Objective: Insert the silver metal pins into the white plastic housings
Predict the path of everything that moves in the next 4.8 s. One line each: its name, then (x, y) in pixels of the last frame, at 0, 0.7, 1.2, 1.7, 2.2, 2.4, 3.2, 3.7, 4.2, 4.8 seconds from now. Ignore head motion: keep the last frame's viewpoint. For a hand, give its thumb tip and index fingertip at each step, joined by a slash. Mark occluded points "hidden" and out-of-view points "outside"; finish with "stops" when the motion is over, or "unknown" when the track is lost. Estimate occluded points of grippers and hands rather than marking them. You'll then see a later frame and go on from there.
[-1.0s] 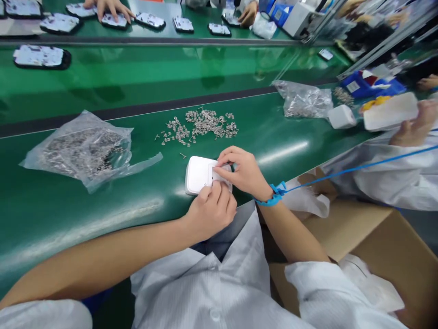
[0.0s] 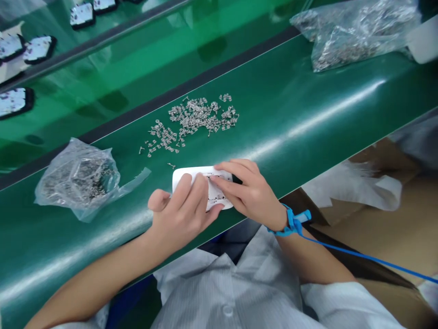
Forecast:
white plastic housing: (202, 187) (202, 188) (203, 190) (201, 189) (192, 200) (188, 205) (181, 207) (183, 204) (178, 211) (194, 198)
small silver metal pin: (171, 165) (171, 165) (171, 165) (171, 165) (171, 165) (171, 165) (203, 184) (206, 182) hidden hidden
left hand: (218, 206)/(213, 186) (219, 204)/(211, 185) (216, 203)/(208, 185) (213, 203)/(208, 183) (226, 219)/(216, 193) (242, 241)/(225, 207) (236, 231)/(227, 203) (238, 234)/(229, 207) (228, 228)/(219, 207) (216, 202)/(205, 189)
right hand: (223, 187)/(209, 183) (223, 187)/(210, 185) (222, 186)/(211, 183) (219, 188)/(211, 182) (206, 167)/(206, 168) (176, 168)/(177, 164) (207, 181)/(210, 186) (209, 180)/(212, 183) (219, 192)/(215, 187) (223, 197)/(212, 188)

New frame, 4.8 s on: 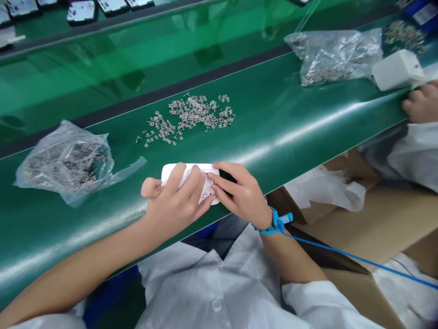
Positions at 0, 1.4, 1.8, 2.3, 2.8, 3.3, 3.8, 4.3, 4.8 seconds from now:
white plastic housing: (191, 183) (190, 181) (189, 181) (186, 184) (186, 184) (96, 215) (26, 243) stops
white plastic housing: hidden hidden hidden hidden (356, 122) (356, 122) (273, 158) (203, 185) (213, 168)
left hand: (209, 192)/(200, 180) (207, 193)/(205, 181) (209, 193)/(204, 182) (204, 197)/(200, 185) (207, 203)/(203, 197) (112, 244)/(111, 227) (171, 223)/(174, 213) (220, 217)/(219, 196) (244, 207)/(236, 177)
right hand: (216, 188)/(206, 179) (211, 174)/(208, 172) (208, 170)/(206, 169) (224, 162)/(219, 158) (222, 162)/(218, 160) (288, 131)/(282, 127) (255, 167)/(261, 159) (218, 95)/(217, 100) (231, 81)/(227, 80)

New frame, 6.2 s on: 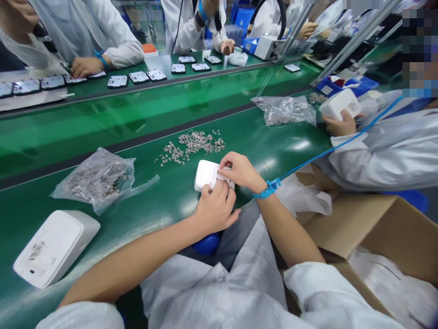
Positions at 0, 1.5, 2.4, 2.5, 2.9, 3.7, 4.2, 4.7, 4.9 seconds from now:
white plastic housing: (214, 178) (223, 173) (223, 176) (221, 175) (218, 177) stops
left hand: (237, 207)/(231, 188) (222, 177)/(224, 174) (228, 186)/(223, 185) (229, 186)/(222, 185) (236, 202)/(228, 189) (233, 201)/(229, 189) (234, 200)/(229, 191) stops
right hand: (220, 170)/(221, 169) (228, 176)/(220, 175) (225, 173)/(224, 168) (224, 173)/(225, 169) (213, 128)/(213, 126) (241, 158)/(237, 160) (229, 174)/(230, 176) (226, 173)/(229, 174) (225, 177)/(231, 170)

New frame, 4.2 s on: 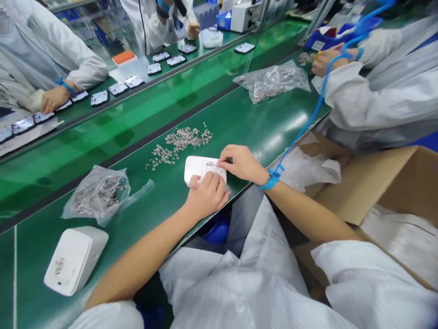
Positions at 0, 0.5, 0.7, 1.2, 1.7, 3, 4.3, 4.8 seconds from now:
white plastic housing: (205, 173) (208, 173) (207, 172) (202, 174) (200, 175) (202, 175) (201, 198) (130, 246)
left hand: (227, 189)/(221, 182) (227, 190)/(221, 183) (229, 190)/(221, 184) (218, 175)/(218, 169) (216, 177)/(217, 168) (216, 177)/(216, 169) (207, 211)/(202, 208) (102, 266)/(71, 258)
right hand: (218, 165)/(220, 167) (216, 164)/(219, 165) (216, 169)/(220, 160) (223, 171)/(215, 169) (224, 170)/(216, 167) (221, 165)/(217, 161) (217, 151)/(218, 155) (218, 153)/(218, 157)

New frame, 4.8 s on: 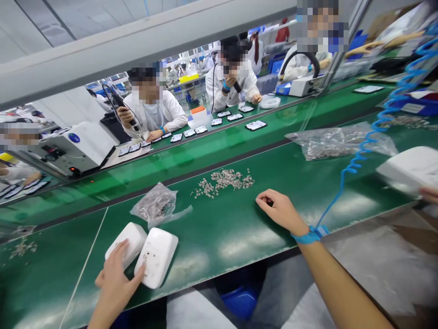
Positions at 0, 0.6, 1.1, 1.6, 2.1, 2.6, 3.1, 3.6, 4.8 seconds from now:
white plastic housing: (126, 245) (108, 243) (86, 241) (86, 241) (86, 241) (86, 241) (86, 241) hidden hidden
white plastic housing: (157, 257) (134, 256) (108, 254) stops
white plastic housing: hidden (306, 192) (292, 200) (239, 217) (238, 217) (235, 216) (233, 216) (237, 214) (241, 221)
right hand: (259, 199)/(258, 203) (267, 196)/(264, 197) (272, 212)/(285, 209) (252, 168)/(251, 167) (255, 165)/(252, 166) (260, 160)/(262, 164) (248, 190)/(253, 190) (247, 203)/(247, 206) (252, 217)/(245, 211)

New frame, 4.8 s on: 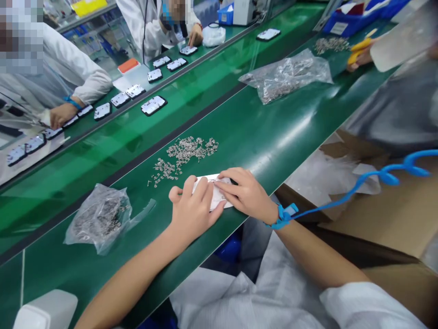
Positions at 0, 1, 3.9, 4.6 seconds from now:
white plastic housing: (212, 193) (208, 191) (59, 328) (59, 328)
right hand: (223, 189)/(213, 186) (224, 188)/(214, 185) (187, 148)/(197, 144) (198, 134)/(200, 134)

